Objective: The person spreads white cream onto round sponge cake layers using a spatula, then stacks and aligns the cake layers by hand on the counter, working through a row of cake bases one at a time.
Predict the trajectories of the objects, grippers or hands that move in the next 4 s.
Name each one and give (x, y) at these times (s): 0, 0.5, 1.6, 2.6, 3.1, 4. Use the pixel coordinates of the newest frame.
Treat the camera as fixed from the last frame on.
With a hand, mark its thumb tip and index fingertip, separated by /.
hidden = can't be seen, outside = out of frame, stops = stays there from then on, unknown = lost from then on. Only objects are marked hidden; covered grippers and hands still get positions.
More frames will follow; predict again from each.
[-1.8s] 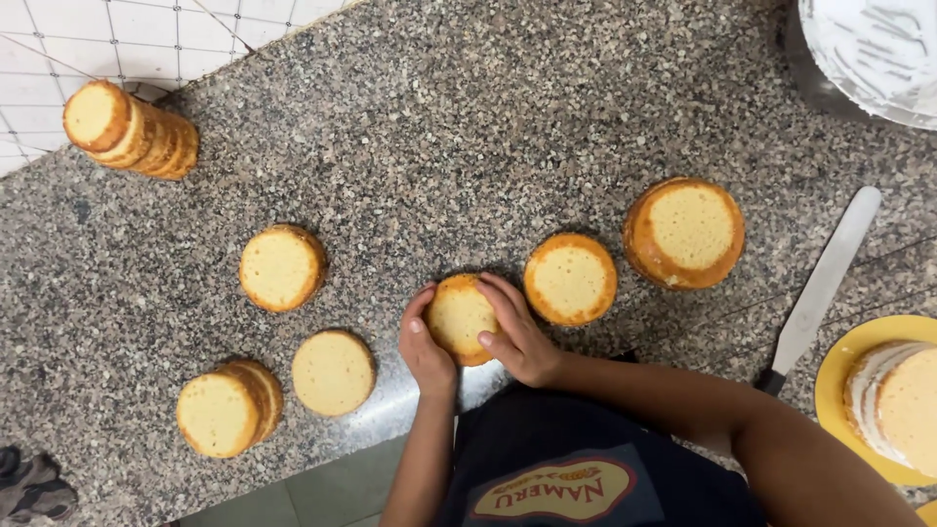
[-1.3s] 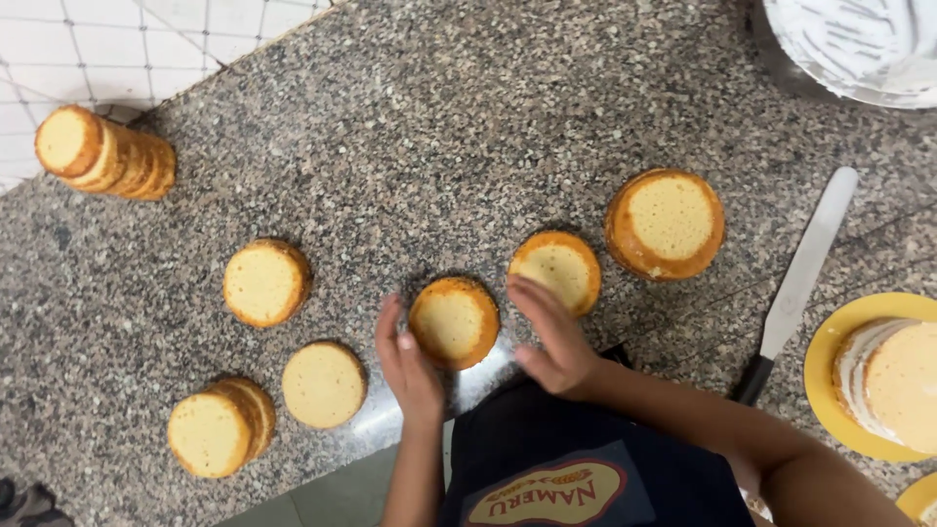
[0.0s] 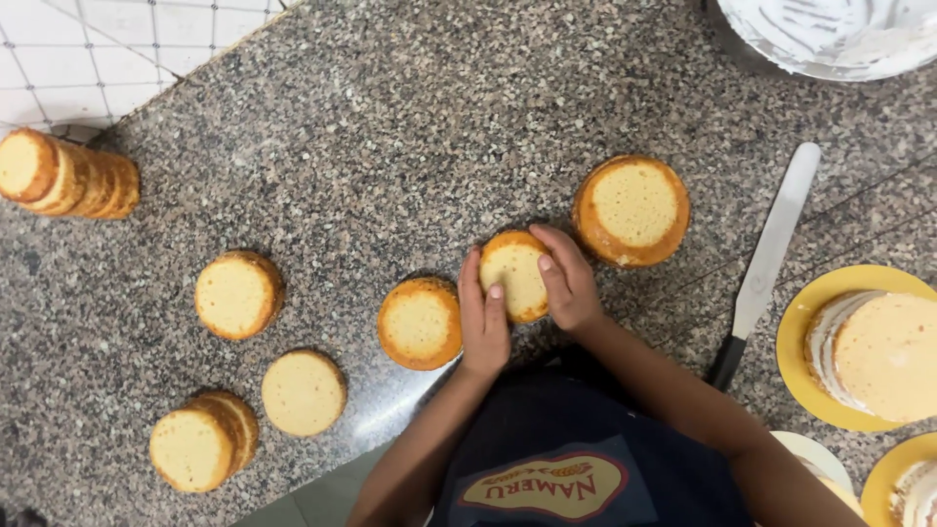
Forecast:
left hand: (494, 285)/(476, 251) (502, 287)/(475, 250) (350, 341)/(366, 311) (352, 338)/(364, 311) (357, 340)/(361, 312) (326, 449)/(328, 407)
right hand: (545, 257)/(538, 231) (546, 255)/(537, 230) (425, 325)/(425, 283) (417, 335)/(413, 286) (413, 334)/(414, 287) (420, 477)/(398, 487)

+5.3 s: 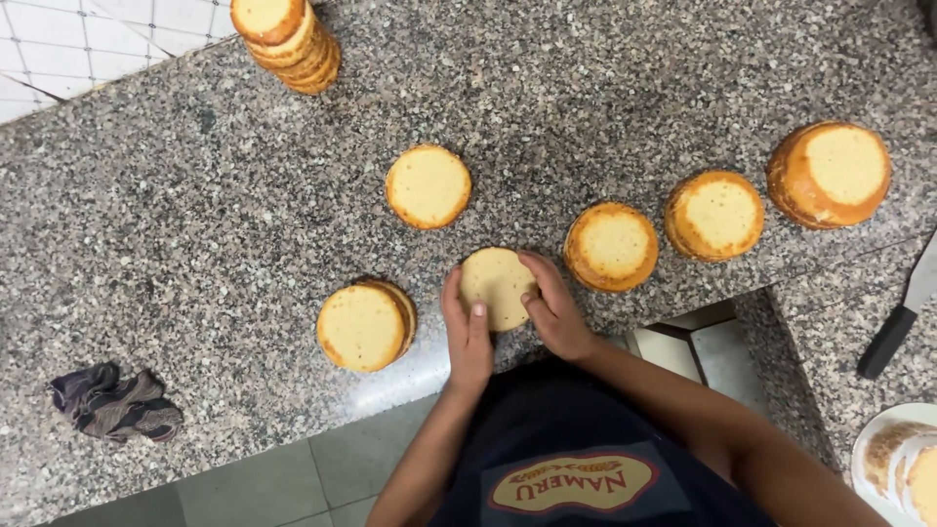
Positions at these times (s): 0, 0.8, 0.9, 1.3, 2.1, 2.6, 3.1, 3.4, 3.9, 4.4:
pale sponge cake stack: (496, 288) (500, 289) (500, 292) (499, 292) (501, 291) (521, 285) stops
round sponge cake stack: (427, 186) (427, 186) (427, 186) (429, 185) (473, 165) stops
round sponge cake stack: (365, 325) (365, 325) (365, 325) (365, 325) (365, 325) (378, 318) (399, 315) stops
left hand: (478, 303)/(458, 271) (461, 283)/(453, 253) (458, 283)/(447, 250) (379, 197)/(369, 181) (348, 250)/(329, 227) (300, 330)/(328, 301) (314, 324)/(347, 297) (311, 318)/(347, 291) (318, 324)/(348, 289) (318, 337)/(336, 291)
right hand: (528, 296)/(523, 258) (532, 291)/(527, 251) (532, 291)/(527, 252) (530, 288)/(527, 250) (532, 289)/(527, 246) (393, 296)/(382, 274) (406, 295)/(393, 279) (410, 296)/(399, 277) (403, 307)/(402, 278) (410, 297)/(406, 274)

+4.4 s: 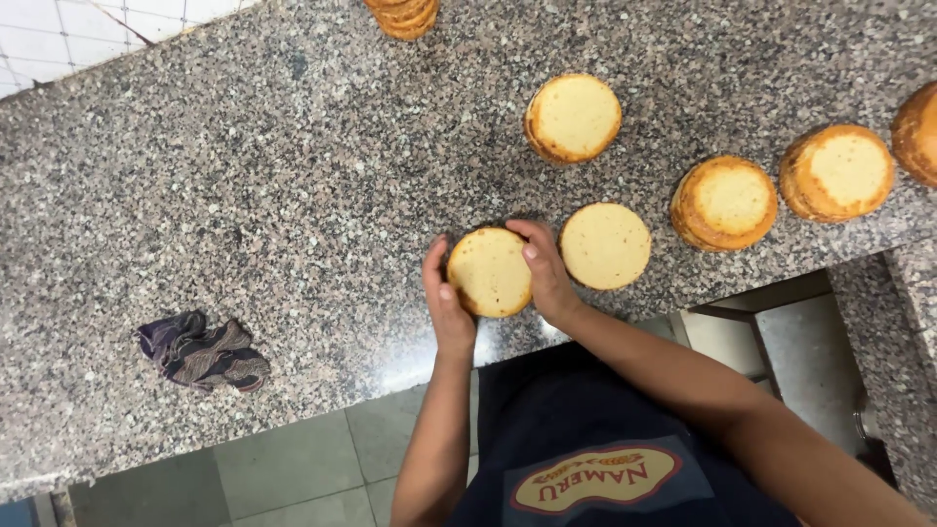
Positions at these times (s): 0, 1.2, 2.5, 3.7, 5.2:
round sponge cake stack: (490, 272) (500, 241) stops
small brown-rimmed sponge cake stack: outside outside outside outside (394, 266)
dark purple cloth: (202, 353) (202, 353) (202, 353) (231, 339) (226, 330)
left hand: (442, 286)/(445, 243) (479, 388)/(475, 363) (350, 345)/(329, 335) (248, 339)/(219, 344) (239, 330)/(207, 329)
right hand: (529, 246)/(513, 227) (661, 355)/(642, 341) (526, 179)/(516, 173) outside (414, 269)/(406, 238)

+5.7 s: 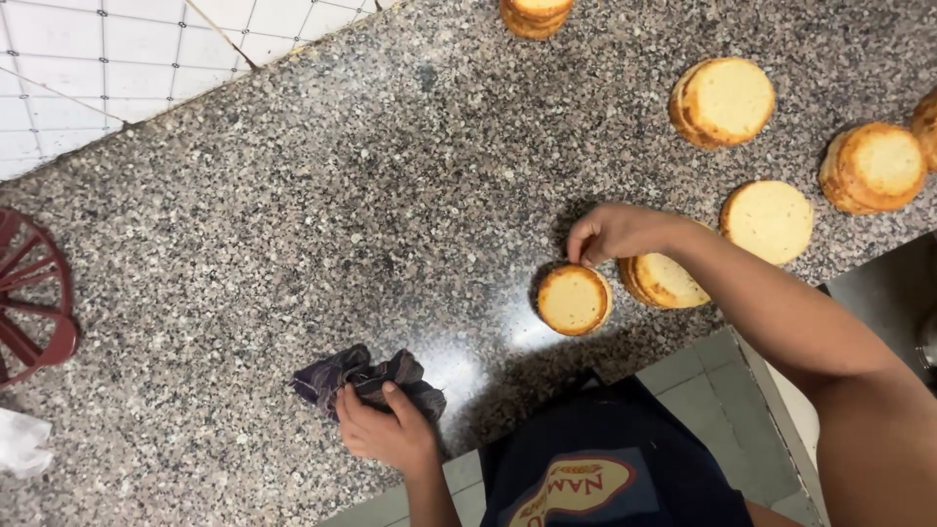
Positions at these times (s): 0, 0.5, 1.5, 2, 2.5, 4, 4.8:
small sponge cake stack: (537, 9) (537, 9) (480, 64) (490, 317) (509, 352) (474, 426) (408, 384)
small sponge cake stack: (533, 28) (533, 28) (463, 76) (466, 317) (489, 340) (493, 370) (493, 370)
dark purple cloth: (369, 386) (370, 375) (378, 376) (374, 379) (357, 392) (225, 464) (249, 470)
left hand: (389, 384)/(346, 387) (385, 372)/(341, 376) (392, 374)/(351, 381) (395, 374)/(353, 379) (413, 368)/(377, 352) (277, 439)/(239, 440) (381, 404)/(370, 374)
right hand: (588, 265)/(572, 261) (623, 184)/(601, 171) (462, 52)/(458, 38) (466, 328)/(444, 298) (492, 355)/(483, 318) (484, 429)/(449, 381) (418, 358)/(396, 335)

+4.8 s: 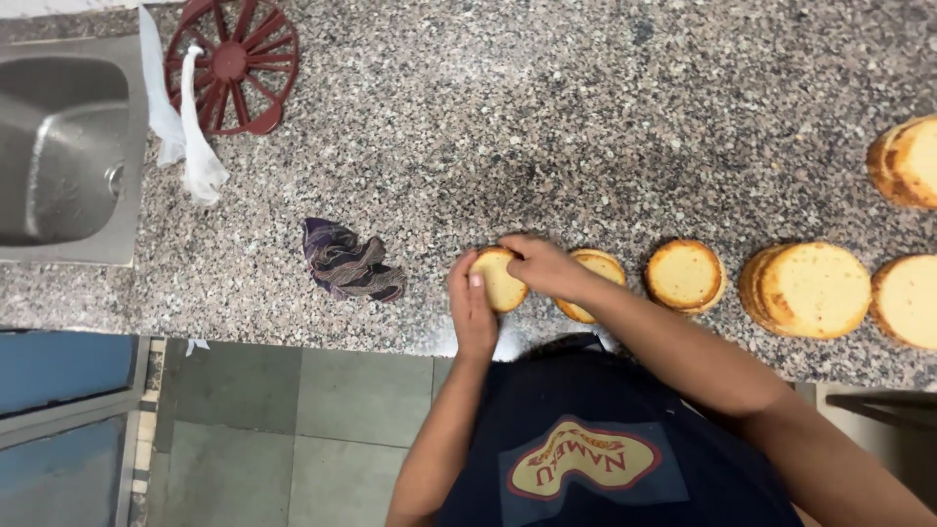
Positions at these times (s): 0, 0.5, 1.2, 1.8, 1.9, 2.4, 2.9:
small sponge cake stack: (498, 280) (500, 278) (500, 281) (502, 283) (500, 284) (502, 285) (515, 289)
left hand: (473, 277)/(473, 255) (525, 308)/(488, 246) (525, 313)/(494, 243) (532, 320)/(504, 242) (527, 319)/(505, 245) (525, 321)/(505, 247) (544, 337)/(515, 254)
right hand: (513, 267)/(503, 242) (518, 268)/(510, 245) (591, 331)/(556, 264) (592, 335)/(553, 271) (592, 332)/(556, 272) (582, 337)/(556, 262) (694, 300)/(703, 209)

